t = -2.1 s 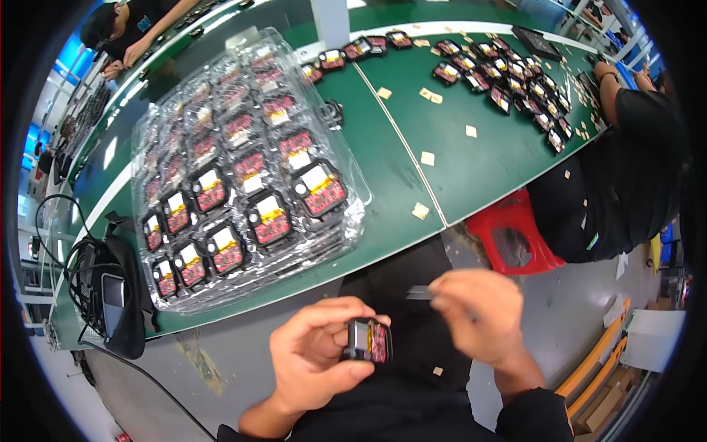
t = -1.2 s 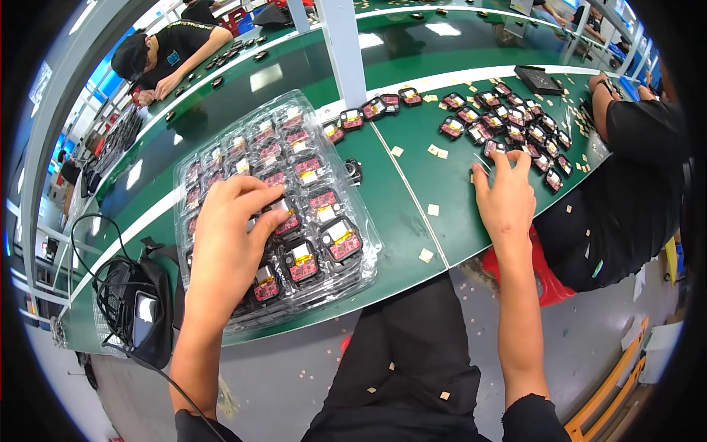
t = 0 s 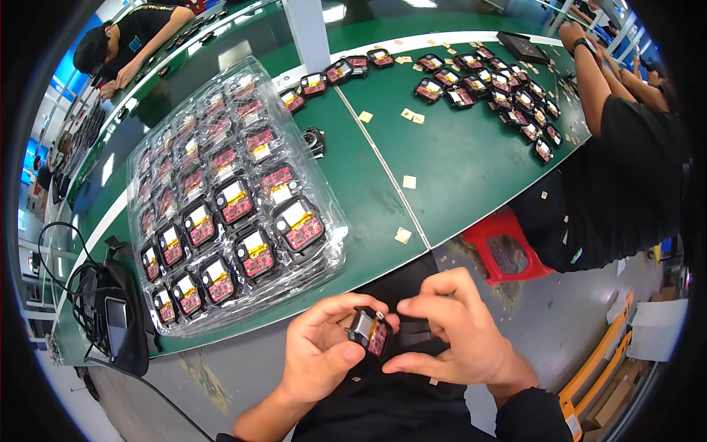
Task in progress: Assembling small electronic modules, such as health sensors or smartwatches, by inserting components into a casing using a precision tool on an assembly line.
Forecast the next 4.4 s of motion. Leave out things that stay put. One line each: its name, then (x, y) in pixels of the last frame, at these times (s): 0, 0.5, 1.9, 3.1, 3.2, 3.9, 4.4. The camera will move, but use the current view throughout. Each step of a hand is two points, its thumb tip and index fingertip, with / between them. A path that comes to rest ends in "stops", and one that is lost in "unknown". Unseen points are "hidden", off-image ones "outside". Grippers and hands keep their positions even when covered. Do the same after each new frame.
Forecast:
metal tweezers: (415, 319) (390, 315) (400, 313) (411, 169) (411, 165) (400, 166) (399, 179)
black watch module with red circuit board: (370, 331) (370, 328) (357, 339) (282, 177) (282, 178) (286, 186) (281, 179)
black watch module with red circuit board: hidden hidden hidden (416, 127) (416, 127) (406, 148) (408, 176)
left hand: (356, 355)/(371, 297) (364, 354)/(356, 297) (354, 368)/(344, 306) (274, 168)/(265, 162) (276, 167)/(266, 163) (271, 184)/(267, 164) (380, 357)/(398, 348)
right hand: (393, 354)/(397, 308) (406, 319)/(404, 310) (411, 314)/(408, 302) (412, 181)/(415, 167) (411, 176)/(416, 160) (397, 166)/(413, 150) (396, 188)/(413, 172)

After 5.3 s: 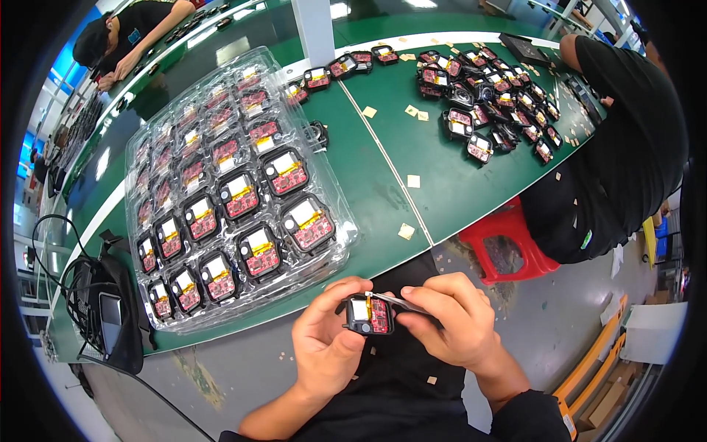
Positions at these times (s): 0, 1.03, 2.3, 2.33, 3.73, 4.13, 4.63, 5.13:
metal tweezers: (402, 304) (392, 312) (388, 317) (388, 317) (387, 316) (394, 320) (421, 265) (402, 272)
black watch module with red circuit board: (370, 315) (373, 325) (364, 329) (364, 330) (364, 330) (353, 351) (126, 264) (142, 215)
left hand: (350, 340)/(349, 280) (363, 348)/(362, 288) (354, 350)/(357, 292) (355, 351)/(357, 292) (357, 353)/(355, 293) (344, 385)/(339, 314) (112, 264)/(108, 229) (139, 211)/(138, 200)
right hand: (397, 316)/(406, 290) (398, 319)/(398, 305) (402, 321)/(400, 307) (402, 321)/(400, 307) (399, 322)/(396, 309) (405, 313)/(405, 298) (419, 268)/(419, 256) (402, 276)/(404, 263)

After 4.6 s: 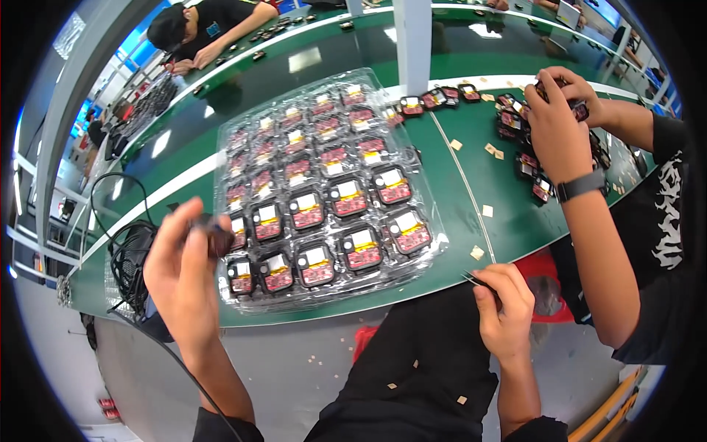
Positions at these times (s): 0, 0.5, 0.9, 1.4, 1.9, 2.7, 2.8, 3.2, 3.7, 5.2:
metal tweezers: (479, 283) (463, 287) (483, 254) (488, 232) (488, 306) (459, 325) (458, 330) (449, 329) (450, 331) hidden
black watch module with red circuit board: (212, 236) (224, 197) (229, 198) (228, 199) (233, 195) stops
black watch module with red circuit board: (542, 189) (542, 189) (542, 189) (503, 210) (483, 274) (425, 342) (428, 333) (437, 333) (436, 336) (244, 196)
black watch module with red circuit board: hidden hidden hidden hidden (533, 193) (533, 193) (533, 193) (533, 193) (533, 193) (520, 215)
left hand: (199, 233)/(200, 201) (222, 193)/(222, 183) (224, 192)/(222, 183) (221, 197)/(219, 183) (377, 367)/(374, 327) (392, 352)/(428, 321) (403, 357)/(420, 309) (430, 368)/(428, 313) (434, 370)/(430, 314) (241, 197)/(239, 174)
right hand: (477, 285)/(479, 275) (462, 291)/(466, 279) (480, 263)/(489, 247) (485, 235)/(502, 219) (470, 300)/(489, 269) (448, 351)/(458, 309) (456, 343)/(465, 311) (466, 338)/(465, 325) (456, 336)/(463, 326) (510, 229)/(524, 218)

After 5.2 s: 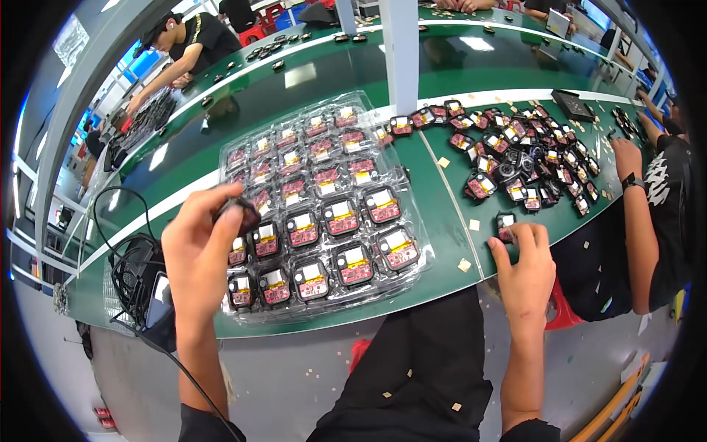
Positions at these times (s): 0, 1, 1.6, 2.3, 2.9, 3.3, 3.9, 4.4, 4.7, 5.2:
metal tweezers: hidden (482, 351) (429, 345) (421, 341) (424, 348) (423, 345) (422, 339) (420, 309) stops
black watch module with red circuit board: (239, 214) (256, 203) stops
black watch module with red circuit board: (506, 227) (443, 335) (405, 340) (406, 347) (409, 350) (410, 351) (399, 351) (392, 319) (395, 313) (389, 313)
left hand: (236, 216)/(234, 194) (419, 395)/(397, 314) (407, 371)/(396, 318) (409, 375)/(399, 324) (407, 376)/(402, 326) (409, 376)/(403, 326) (408, 379)/(399, 316) (403, 349)/(393, 287) (405, 343)/(394, 280) (401, 345)/(390, 278)
right hand: (497, 240)/(512, 229) (431, 362)/(464, 326) (430, 350)/(434, 330) (434, 348)/(436, 332) (433, 353)/(437, 343) (434, 351)/(438, 340) (433, 347)/(436, 333) (429, 320)/(432, 303) (434, 314)/(436, 298) (431, 313)/(434, 300)

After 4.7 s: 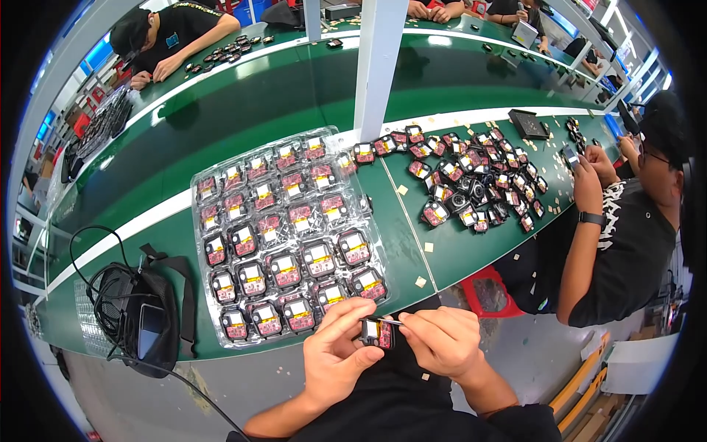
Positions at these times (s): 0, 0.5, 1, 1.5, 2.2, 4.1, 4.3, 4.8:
black watch module with red circuit board: (378, 333) (373, 333) (369, 330) (267, 238) (275, 230) stops
black watch module with red circuit board: (435, 213) (435, 213) (435, 213) (432, 213) (421, 249) (373, 327) stops
left hand: (385, 352)/(371, 303) (383, 354)/(369, 303) (380, 351)/(362, 302) (265, 247)/(267, 219) (275, 235)/(272, 212) (382, 352)/(366, 305) stops
right hand: (403, 326)/(405, 316) (401, 326)/(404, 318) (396, 323)/(396, 313) (419, 242)/(433, 217) (411, 269)/(430, 254) (393, 321)/(399, 310) stops

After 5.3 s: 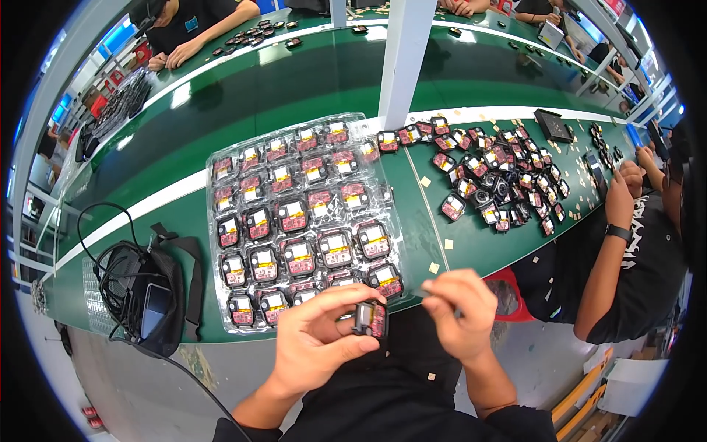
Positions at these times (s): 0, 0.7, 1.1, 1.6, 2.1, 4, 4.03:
metal tweezers: (433, 296) (452, 233) (451, 237) (465, 287) (429, 318) (501, 234) (501, 232)
black watch module with red circuit board: (371, 318) (329, 210) (324, 208) (327, 208) stops
black watch module with red circuit board: (452, 208) (451, 223) (448, 227) (438, 256) (403, 310) (368, 260) (362, 249)
left hand: (375, 348)/(369, 291) (326, 206)/(323, 190) (323, 213)/(318, 193) (322, 223)/(321, 191) (406, 347)/(386, 288) (367, 275)/(375, 237) (363, 259)/(373, 226)
right hand: (423, 297)/(427, 284) (437, 239)/(453, 228) (440, 239)/(451, 232) (436, 274)/(457, 248) (412, 327)/(431, 303) (479, 246)/(493, 232) (480, 242)/(496, 230)

